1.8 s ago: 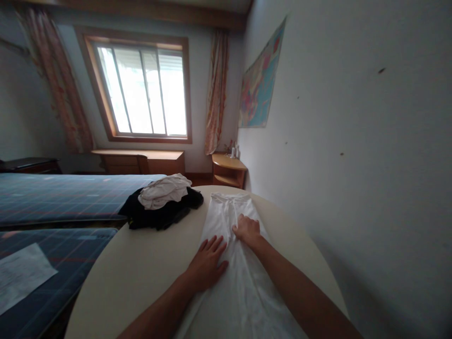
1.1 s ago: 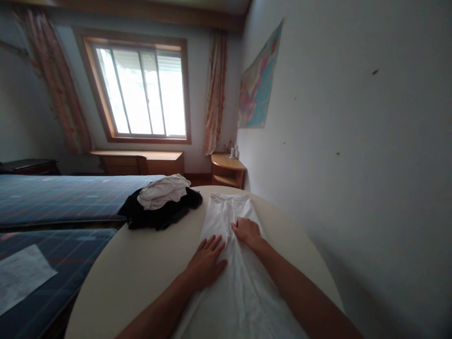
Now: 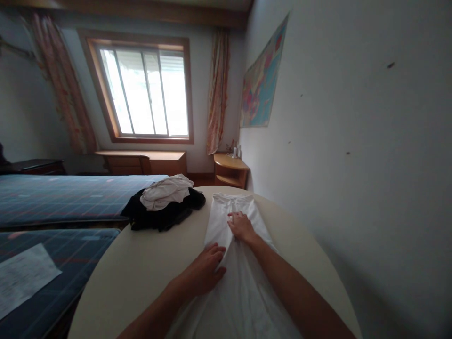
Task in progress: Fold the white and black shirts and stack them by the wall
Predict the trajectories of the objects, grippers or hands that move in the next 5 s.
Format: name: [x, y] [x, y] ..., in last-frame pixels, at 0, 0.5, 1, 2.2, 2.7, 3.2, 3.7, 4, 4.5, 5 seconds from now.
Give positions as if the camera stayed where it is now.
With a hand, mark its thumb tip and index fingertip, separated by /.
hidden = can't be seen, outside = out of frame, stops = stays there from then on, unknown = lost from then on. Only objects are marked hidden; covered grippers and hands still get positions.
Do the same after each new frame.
white shirt: [236, 268] [238, 274] [233, 255] [240, 274] [240, 274] [238, 268] [240, 271] [240, 272] [246, 271] [250, 276]
left hand: [224, 272]/[228, 264] [225, 269]/[229, 250] [226, 240]/[228, 226] outside/[226, 293] [223, 312]/[241, 314] [226, 306]/[236, 303] [249, 332]/[252, 329] [253, 337]/[256, 330] outside/[268, 315] outside
right hand: [229, 221]/[229, 215] [229, 244]/[229, 233] [228, 223]/[229, 216] [242, 265]/[232, 243] [237, 249]/[228, 242] [236, 238]/[229, 231] [235, 240]/[231, 229] [237, 242]/[232, 229] [255, 258]/[258, 257] [263, 269]/[265, 274]

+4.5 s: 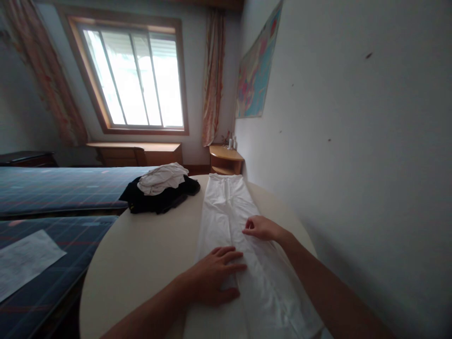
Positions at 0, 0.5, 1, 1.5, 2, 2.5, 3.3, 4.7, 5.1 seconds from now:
left hand: [237, 300]/[250, 270] [263, 305]/[279, 299] [253, 291]/[258, 291] [247, 322]/[255, 320] [244, 308]/[259, 305] outside outside/[276, 332] [227, 260]/[230, 237] [229, 262]/[238, 243]
right hand: [243, 232]/[246, 232] [250, 240]/[251, 244] [245, 235]/[248, 241] [236, 238]/[238, 241] [236, 235]/[229, 226] [235, 246]/[228, 229] [242, 255]/[237, 240] [228, 209]/[225, 207] [230, 209]/[229, 209]

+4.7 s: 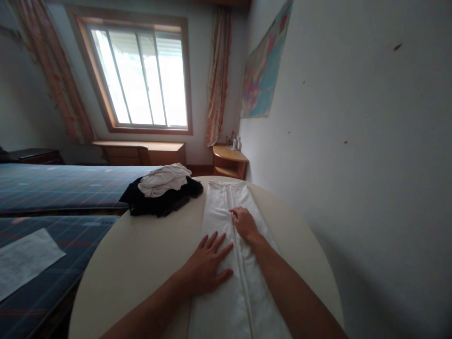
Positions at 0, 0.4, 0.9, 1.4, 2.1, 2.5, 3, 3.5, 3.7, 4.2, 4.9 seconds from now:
left hand: [231, 274]/[235, 246] [233, 276]/[244, 254] [237, 283]/[244, 253] [239, 289]/[245, 255] [212, 244]/[220, 232] [218, 250]/[221, 234] unknown
right hand: [233, 214]/[229, 212] [234, 214]/[233, 215] [232, 215]/[230, 210] [225, 220]/[224, 210] [221, 213]/[220, 206] [228, 224]/[231, 211] [226, 228]/[231, 214] [223, 223]/[224, 212] [223, 216]/[224, 206] [224, 230]/[225, 219] [238, 316]/[236, 280]

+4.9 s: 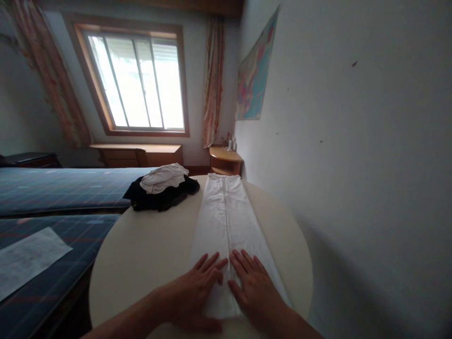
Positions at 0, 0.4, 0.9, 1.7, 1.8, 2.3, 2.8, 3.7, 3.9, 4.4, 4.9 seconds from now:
white shirt: [229, 237] [228, 238] [228, 235] [231, 234] [231, 227] [229, 224] [230, 221] [228, 244] stops
left hand: [219, 331]/[224, 287] [214, 309]/[213, 307] [209, 290]/[215, 285] [214, 244]/[224, 248] [215, 223]/[227, 221] [220, 230]/[224, 219] [214, 263]/[220, 254] [205, 241]/[208, 234] [205, 240]/[209, 236] [208, 240]/[211, 237] [204, 239]/[205, 237]
right hand: [228, 282]/[228, 257] [229, 305]/[226, 273] [243, 287]/[225, 274] [260, 254]/[252, 253] [257, 231]/[251, 231] [240, 227]/[236, 219] [239, 261]/[234, 252] [246, 245]/[246, 243] [246, 244]/[246, 243] [242, 244]/[242, 242] [247, 244]/[247, 242]

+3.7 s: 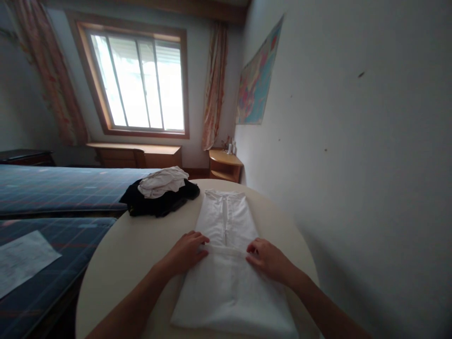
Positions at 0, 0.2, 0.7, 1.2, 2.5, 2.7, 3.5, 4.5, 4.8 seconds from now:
white shirt: [230, 256] [229, 256] [228, 256] [228, 256] [228, 250] [229, 253] [232, 275] stops
left hand: [205, 252]/[209, 244] [206, 252]/[210, 246] [209, 251]/[212, 248] [205, 250]/[206, 247] [205, 209]/[205, 202] [205, 226]/[205, 209] [218, 289]/[228, 287] [217, 245]/[226, 232] [220, 247]/[216, 232]
right hand: [249, 257]/[249, 255] [250, 257]/[250, 255] [245, 257]/[244, 254] [250, 256]/[250, 254] [250, 213]/[244, 209] [247, 230]/[240, 216] [244, 313]/[238, 309] [244, 250]/[240, 241] [240, 246]/[238, 247]

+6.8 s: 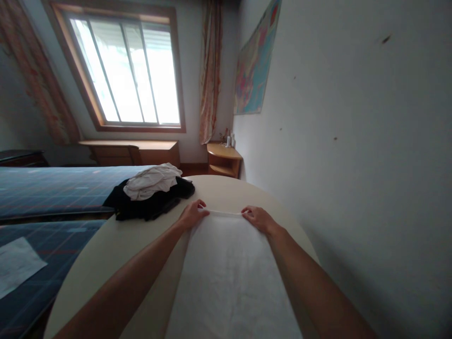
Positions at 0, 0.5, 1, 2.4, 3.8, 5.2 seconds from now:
white shirt: [230, 272] [228, 273] [228, 275] [226, 240] [223, 252] [212, 281]
left hand: [207, 212]/[205, 207] [220, 230]/[220, 219] [203, 221]/[201, 210] [227, 269]/[228, 246] [191, 228]/[193, 225] [186, 225]/[187, 214]
right hand: [243, 215]/[242, 214] [226, 226]/[226, 216] [237, 227]/[237, 216] [224, 216]/[225, 209] [192, 327]/[193, 313] [227, 243]/[228, 224]

